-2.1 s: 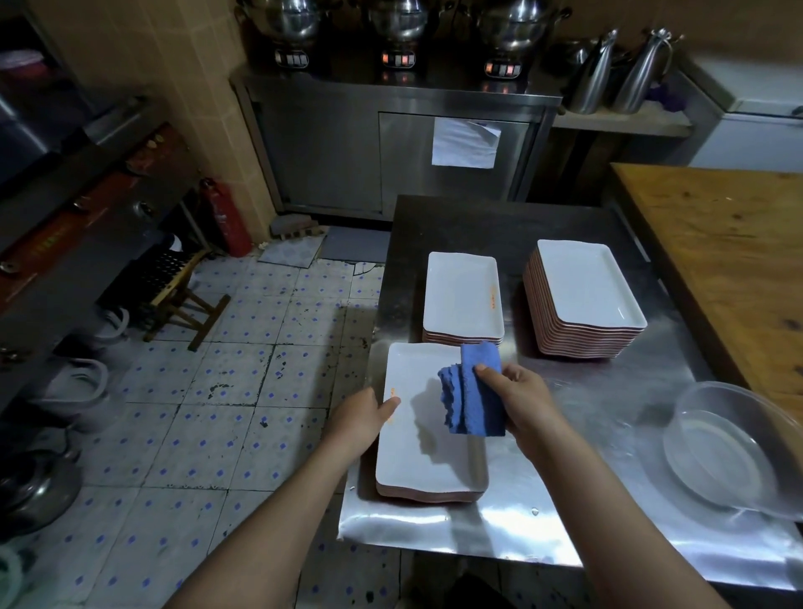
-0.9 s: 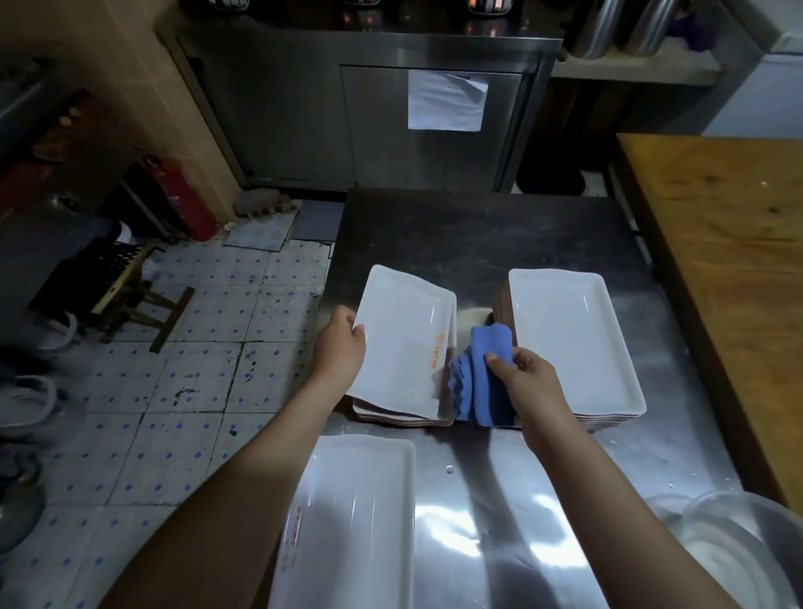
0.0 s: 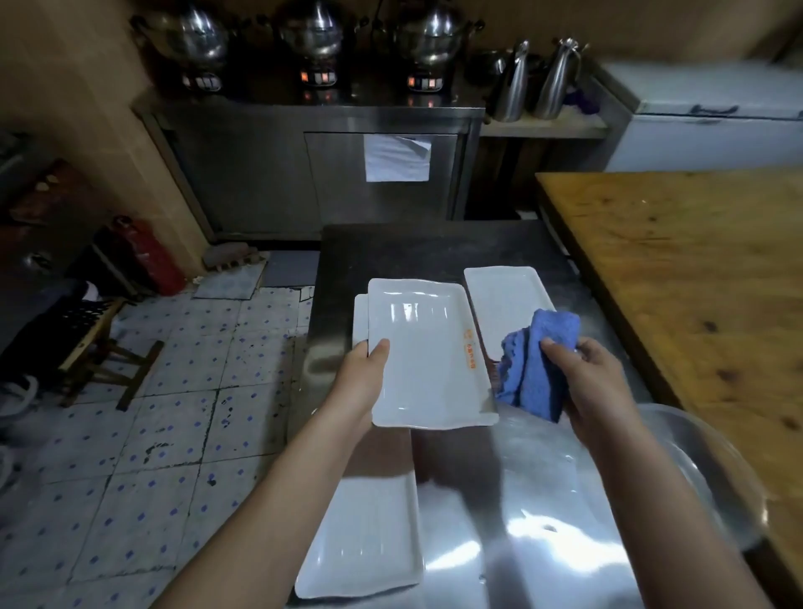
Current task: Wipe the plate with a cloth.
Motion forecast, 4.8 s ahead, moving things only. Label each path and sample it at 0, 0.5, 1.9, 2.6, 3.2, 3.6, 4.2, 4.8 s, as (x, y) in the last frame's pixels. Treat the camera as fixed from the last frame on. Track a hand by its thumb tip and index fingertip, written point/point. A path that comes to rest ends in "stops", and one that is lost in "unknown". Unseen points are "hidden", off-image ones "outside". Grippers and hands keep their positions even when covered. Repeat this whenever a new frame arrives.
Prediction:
blue cloth: (537, 365) (784, 446) (518, 436) (341, 350) (354, 381) (357, 353) (336, 365) (376, 377)
white rectangular plate: (427, 354) (645, 345) (522, 413) (357, 422) (310, 391) (312, 392) (360, 424) (348, 426)
left hand: (382, 338)/(393, 339) (596, 325)/(609, 323) (472, 400)/(493, 400) (285, 383)/(314, 377) (246, 348)/(281, 344) (249, 352)/(280, 357) (295, 378)/(322, 375) (285, 380)/(309, 383)
right hand: (542, 337)/(542, 340) (797, 418)/(795, 421) (527, 425)/(540, 388) (349, 357)/(344, 298) (344, 409)/(361, 353) (347, 371)/(368, 319) (315, 385)/(332, 327) (382, 399)/(384, 335)

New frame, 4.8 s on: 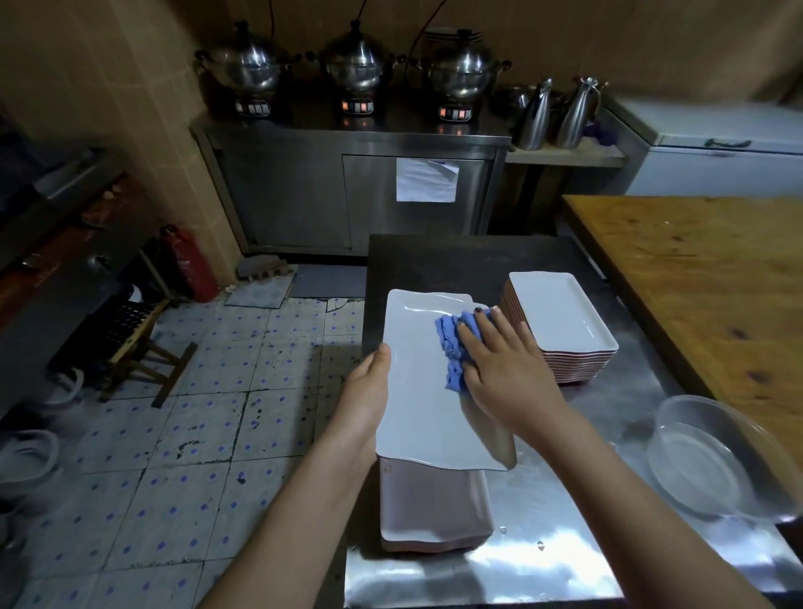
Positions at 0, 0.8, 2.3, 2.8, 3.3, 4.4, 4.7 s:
blue cloth: (459, 344) (424, 399) (404, 388) (420, 384) (452, 426) (506, 460) (488, 459)
white rectangular plate: (442, 379) (410, 381) (423, 377) (434, 382) (456, 401) (435, 456) (432, 461)
left hand: (387, 340)/(403, 346) (365, 343)/(383, 351) (375, 342)/(394, 347) (386, 343)/(406, 349) (407, 361)/(421, 362) (385, 435)/(392, 460) (384, 446)/(381, 470)
right hand: (472, 356)/(459, 313) (437, 432)/(433, 408) (406, 420)/(408, 369) (417, 412)/(416, 384) (454, 410)/(466, 377) (493, 427)/(490, 431) (475, 424)/(474, 431)

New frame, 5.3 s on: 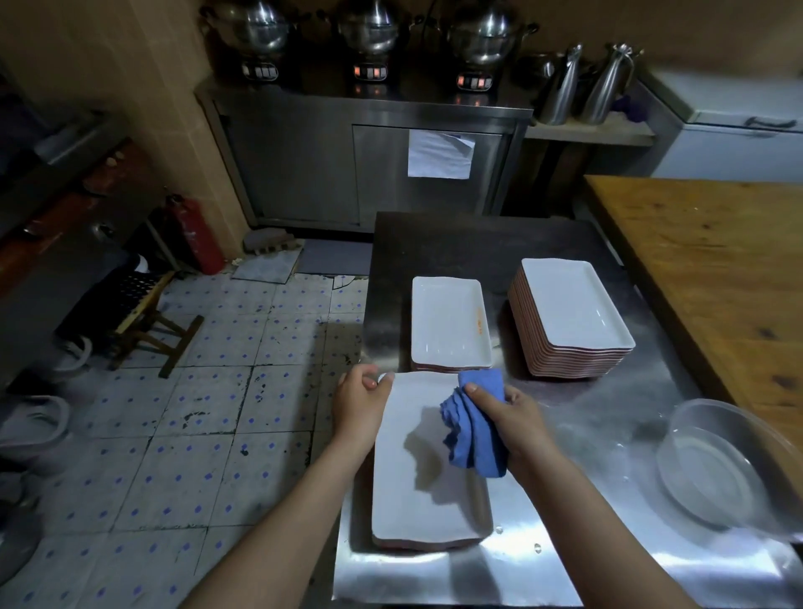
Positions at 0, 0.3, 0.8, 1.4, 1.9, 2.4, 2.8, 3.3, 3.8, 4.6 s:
blue cloth: (474, 422) (494, 372) (510, 347) (538, 342) (645, 394) outside outside (628, 368) (429, 386) (457, 316)
white rectangular plate: (450, 321) (450, 321) (458, 308) (460, 288) (587, 280) outside outside (672, 350) (482, 359) (452, 372)
left hand: (387, 374)/(378, 371) (413, 319)/(411, 329) (417, 318)/(412, 320) (409, 294)/(407, 292) (517, 269)/(526, 274) (778, 291)/(766, 268) (791, 319)/(776, 301) (567, 333)/(592, 351) (405, 331)/(440, 338) (392, 324)/(419, 332)
right hand: (464, 386)/(466, 394) (485, 338)/(483, 352) (504, 319)/(502, 328) (534, 312)/(528, 321) (643, 361)/(637, 370) outside outside (617, 336)/(616, 328) (422, 382)/(415, 331) (447, 328)/(443, 287)

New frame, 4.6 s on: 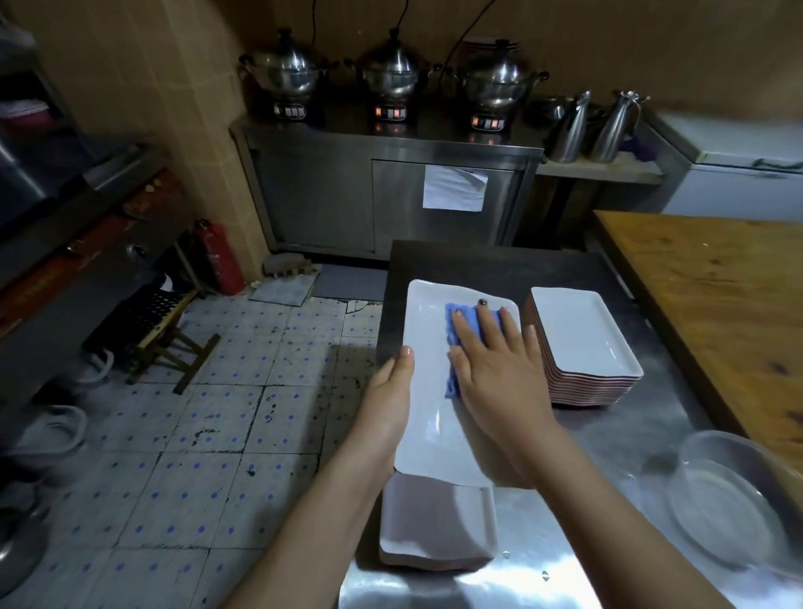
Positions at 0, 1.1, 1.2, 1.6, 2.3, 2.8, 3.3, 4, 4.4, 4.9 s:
blue cloth: (467, 337) (487, 354) (491, 327) (428, 409) (454, 378) (456, 369) (473, 366) (468, 404) (464, 433) (484, 440)
white rectangular plate: (462, 382) (471, 393) (477, 390) (464, 383) (481, 401) (484, 397) (493, 399) (474, 396) (463, 408) (451, 438)
left hand: (406, 341)/(431, 350) (422, 352)/(446, 363) (431, 353)/(455, 361) (411, 346)/(442, 363) (429, 360)/(448, 358) (435, 356)/(458, 358) (439, 359)/(461, 365) (425, 358)/(446, 364) (415, 372)/(437, 379) (403, 406)/(419, 410)
right hand: (458, 347)/(455, 310) (485, 364)/(486, 341) (483, 336)/(492, 307) (427, 428)/(413, 374) (447, 406)/(441, 344) (451, 398)/(452, 340) (471, 391)/(473, 338) (476, 394)/(479, 371) (464, 408)/(469, 405) (484, 406)/(484, 414)

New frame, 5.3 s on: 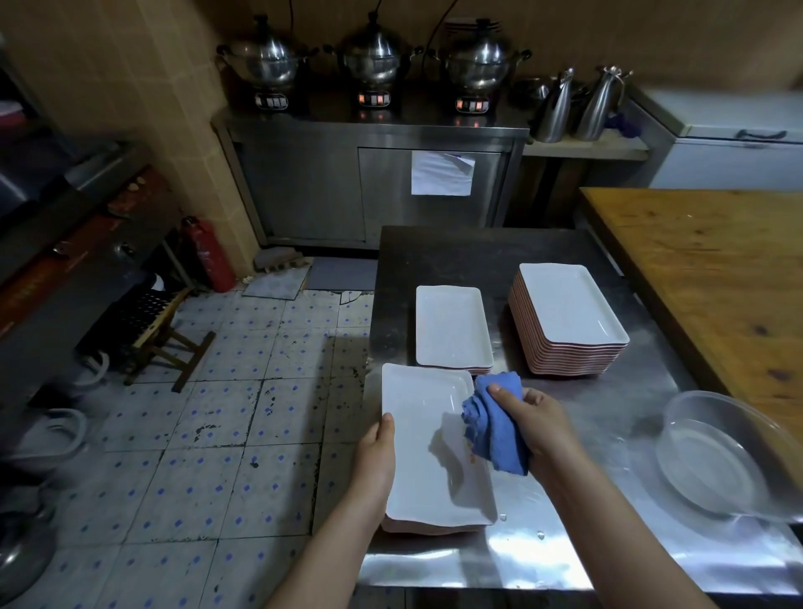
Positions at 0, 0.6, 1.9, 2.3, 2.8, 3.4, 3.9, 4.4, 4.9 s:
blue cloth: (496, 422) (485, 421) (507, 326) (519, 312) (466, 353) (473, 329) (523, 325) (571, 323) (608, 354)
white rectangular plate: (434, 445) (435, 443) (419, 437) stops
white rectangular plate: (453, 326) (453, 326) (455, 306) (457, 291) (477, 324) (549, 377) (636, 392) (680, 400) (665, 373)
left hand: (388, 413)/(408, 419) (391, 425)/(393, 444) (417, 315)/(412, 317) (419, 291)/(413, 298) (429, 311)/(453, 318) (467, 330)/(482, 328) (524, 340)/(526, 337) (564, 344)/(560, 340) (541, 330)/(572, 341)
right hand: (484, 388)/(493, 400) (476, 388)/(482, 401) (499, 303)/(507, 314) (511, 285)/(513, 295) (455, 325)/(464, 315) (478, 304)/(484, 258) (529, 317)/(525, 265) (576, 325)/(548, 282) (614, 347)/(601, 309)

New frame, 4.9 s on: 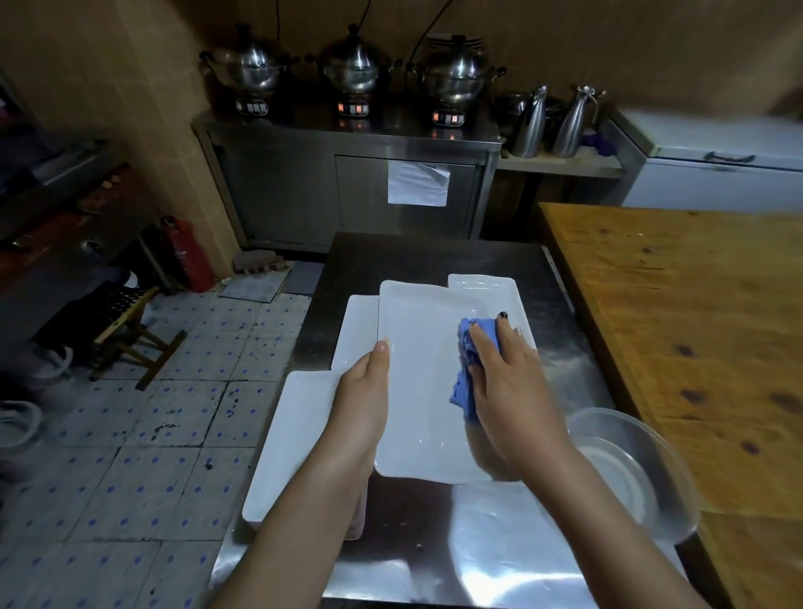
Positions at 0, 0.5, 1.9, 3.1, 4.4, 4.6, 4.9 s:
blue cloth: (472, 364) (460, 387) (457, 350) (416, 377) (384, 409) (382, 413) (379, 413)
white rectangular plate: (447, 382) (423, 376) (441, 377) (391, 384) (317, 437) (325, 447) (327, 449)
left hand: (386, 337)/(413, 349) (370, 332)/(397, 340) (378, 334)/(403, 346) (336, 347)/(362, 353) (274, 412)/(276, 424) (282, 423)/(278, 409) (284, 416)/(279, 401)
right hand: (475, 358)/(472, 320) (455, 386)/(465, 338) (458, 346)/(466, 323) (432, 346)/(427, 338) (384, 375)/(390, 383) (376, 378)/(387, 389) (373, 377)/(381, 392)

